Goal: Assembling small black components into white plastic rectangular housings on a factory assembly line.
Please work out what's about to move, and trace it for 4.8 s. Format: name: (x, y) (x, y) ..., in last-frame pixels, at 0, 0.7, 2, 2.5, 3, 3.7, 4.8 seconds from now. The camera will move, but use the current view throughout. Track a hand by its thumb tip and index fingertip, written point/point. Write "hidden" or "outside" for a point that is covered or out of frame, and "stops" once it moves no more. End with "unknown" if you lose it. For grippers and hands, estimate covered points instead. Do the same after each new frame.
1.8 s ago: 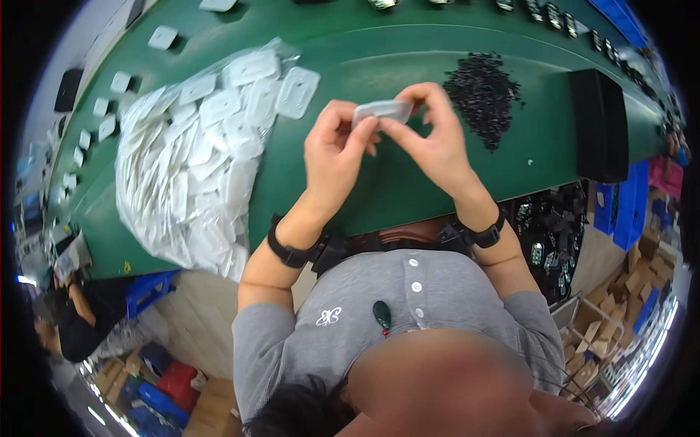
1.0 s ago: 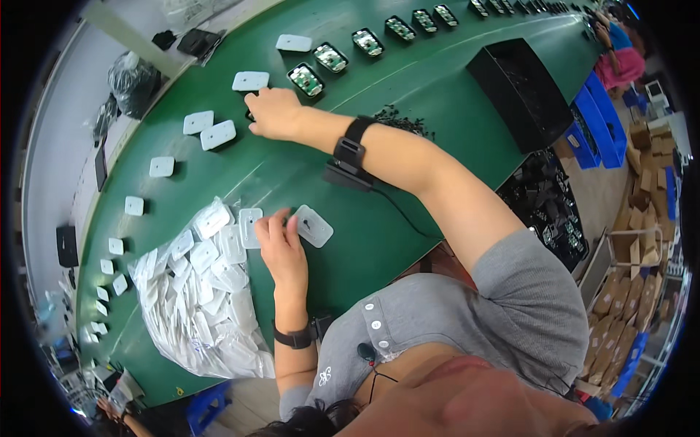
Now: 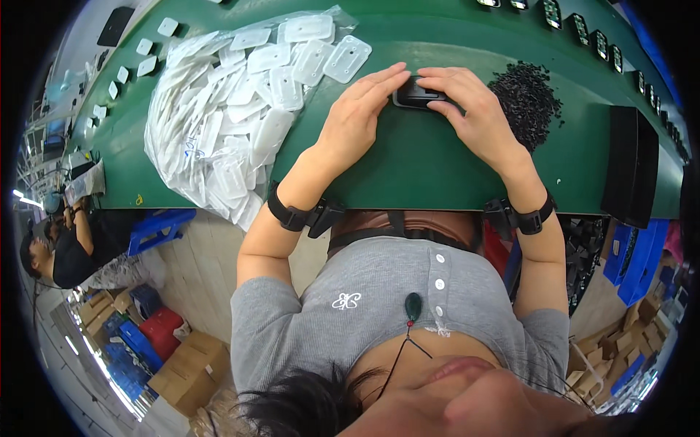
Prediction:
white plastic cover: (347, 59) (347, 59) (357, 60) (408, 87) (422, 85) (415, 86) (413, 80)
left hand: (379, 98)/(408, 73) (404, 111)/(413, 78) (348, 73)/(339, 45) (394, 87)/(394, 70) (414, 89)/(420, 76) (419, 95)/(418, 80) (406, 89)/(404, 79)
right hand: (437, 101)/(427, 79) (437, 99)/(427, 72) outside (505, 90)/(512, 90) (444, 76)/(441, 73) (430, 82)/(428, 79) (419, 91)/(424, 89)

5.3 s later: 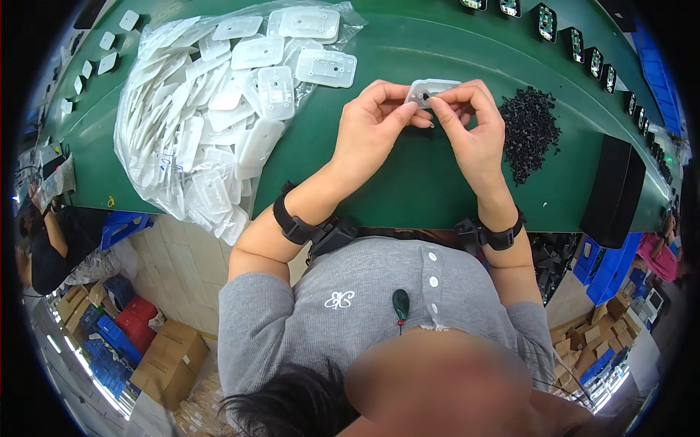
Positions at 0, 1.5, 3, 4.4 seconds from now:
white plastic cover: (433, 92) (398, 91) hidden (480, 50)
black housing with circuit board: hidden outside (430, 107) (471, 33)
small black pin: (424, 96) (391, 87) hidden hidden
left hand: (414, 103)/(415, 92) (375, 67)/(380, 66) (382, 110)/(420, 86) (422, 103)/(415, 74)
right hand: (435, 102)/(441, 100) (442, 5)/outside (451, 112)/(436, 88) (478, 55)/(489, 17)

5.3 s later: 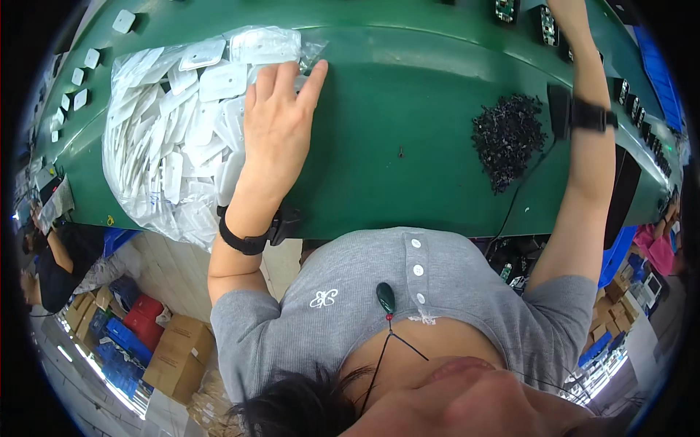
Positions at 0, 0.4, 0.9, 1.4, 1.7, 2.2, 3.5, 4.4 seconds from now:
white plastic cover: (300, 83) (346, 109) (394, 145) (401, 129) (408, 121) (405, 129) (386, 124) hidden
black housing with circuit board: hidden hidden hidden hidden hidden hidden (436, 50) (395, 115)
small black pin: (400, 153) (405, 152) (404, 144) (408, 126) (399, 129) (401, 137) hidden hidden
left hand: (297, 100)/(320, 66) (341, 99)/(343, 82) (394, 135)/(395, 125) (395, 133)/(394, 118) (393, 130)/(394, 122) (393, 134)/(394, 132) (392, 144)/(381, 103) (346, 126)/(377, 101)
right hand: outside (418, 153)/(409, 143) (416, 142)/(418, 140) (417, 132)/(424, 130) (412, 136)/(418, 133) (420, 133)/(436, 123) (436, 43)/(452, 18) (410, 122)/(396, 97)

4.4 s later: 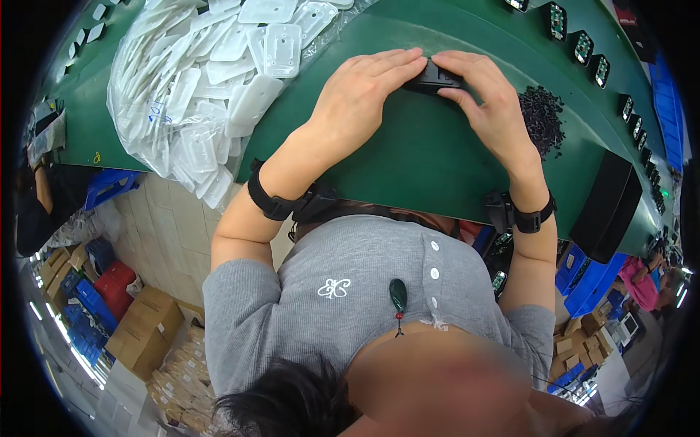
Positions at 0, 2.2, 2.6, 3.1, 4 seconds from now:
white plastic cover: hidden (354, 4) (448, 97) (454, 107) (455, 79)
small black pin: hidden hidden hidden (465, 97) (447, 86)
left hand: (383, 79)/(421, 59) (348, 14)/outside (427, 94)/(457, 71) (449, 101)/(460, 90) (442, 90)/(440, 82)
right hand: (447, 88)/(441, 59) (540, 38)/(544, 26) (506, 108)/(512, 101) (473, 102)/(474, 95) (457, 91)/(463, 90)

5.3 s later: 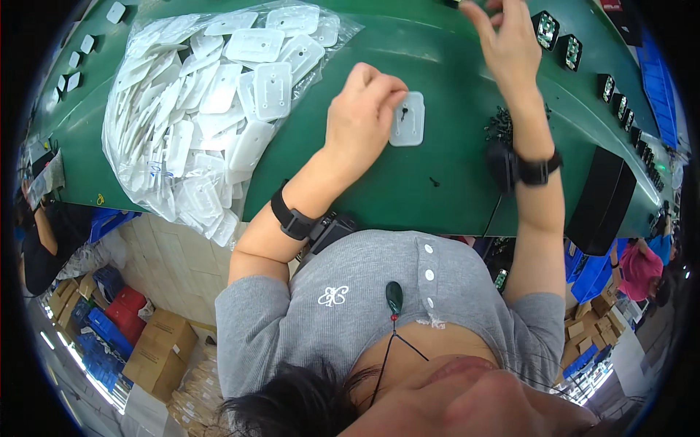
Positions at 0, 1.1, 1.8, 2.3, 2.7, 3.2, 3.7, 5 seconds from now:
white plastic cover: (407, 118) (421, 120) (429, 95) (435, 77) outside hidden hidden hidden
black housing with circuit board: hidden (444, 101) (432, 110) (420, 59) hidden hidden hidden hidden
white plastic cover: (272, 90) (272, 90) (272, 90) (272, 90) (282, 83) (280, 82) (403, 116) (432, 110)
small black pin: (434, 181) (434, 181) (434, 181) (434, 181) (434, 181) (434, 181) hidden (426, 113)
left hand: (400, 92)/(398, 90) (384, 111)/(419, 82) (395, 135)/(417, 95) (408, 102)/(397, 73) (284, 77)/(269, 58) (280, 84)/(268, 75) (391, 106)/(397, 93) (414, 120)/(417, 107)
right hand: (467, 6)/outside (460, 118)/(461, 90) (441, 124)/(430, 98) (440, 73)/(446, 38) outside (443, 29)/(446, 11) (446, 192)/(444, 184) (435, 122)/(442, 122)

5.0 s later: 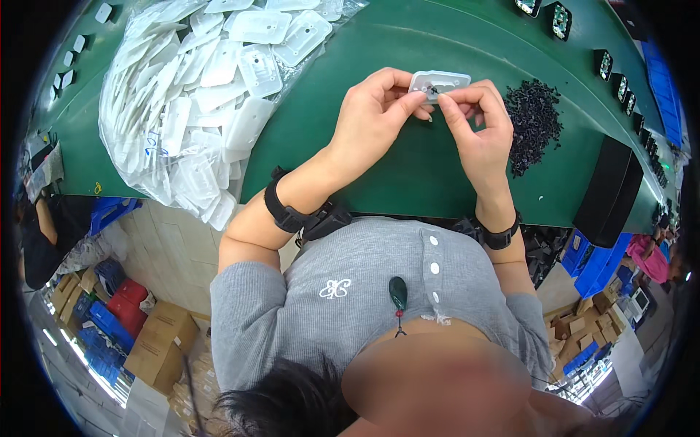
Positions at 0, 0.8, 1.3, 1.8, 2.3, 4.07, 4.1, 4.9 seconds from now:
white plastic cover: (439, 85) (440, 97) (403, 90) (419, 96) (432, 72) outside outside hidden
black housing with circuit board: hidden hidden outside (471, 35) (474, 58) outside outside hidden
white plastic cover: (303, 37) (303, 37) (303, 37) (303, 37) (303, 37) (303, 37) (303, 37) (324, 52)
small black pin: (432, 90) (412, 87) (399, 86) hidden hidden hidden hidden hidden
left hand: (420, 96)/(423, 84) (428, 97)/(423, 94) (400, 63)/(399, 53) (423, 121)/(410, 66) (411, 79)/(433, 46) (286, 27)/(281, 0) (282, 31)/(279, 2) (308, 33)/(297, 26)
right hand: (442, 99)/(449, 98) (437, 103)/(454, 92) outside (471, 34)/(478, 13) (483, 76)/(488, 51) outside outside (520, 70)/(519, 59)

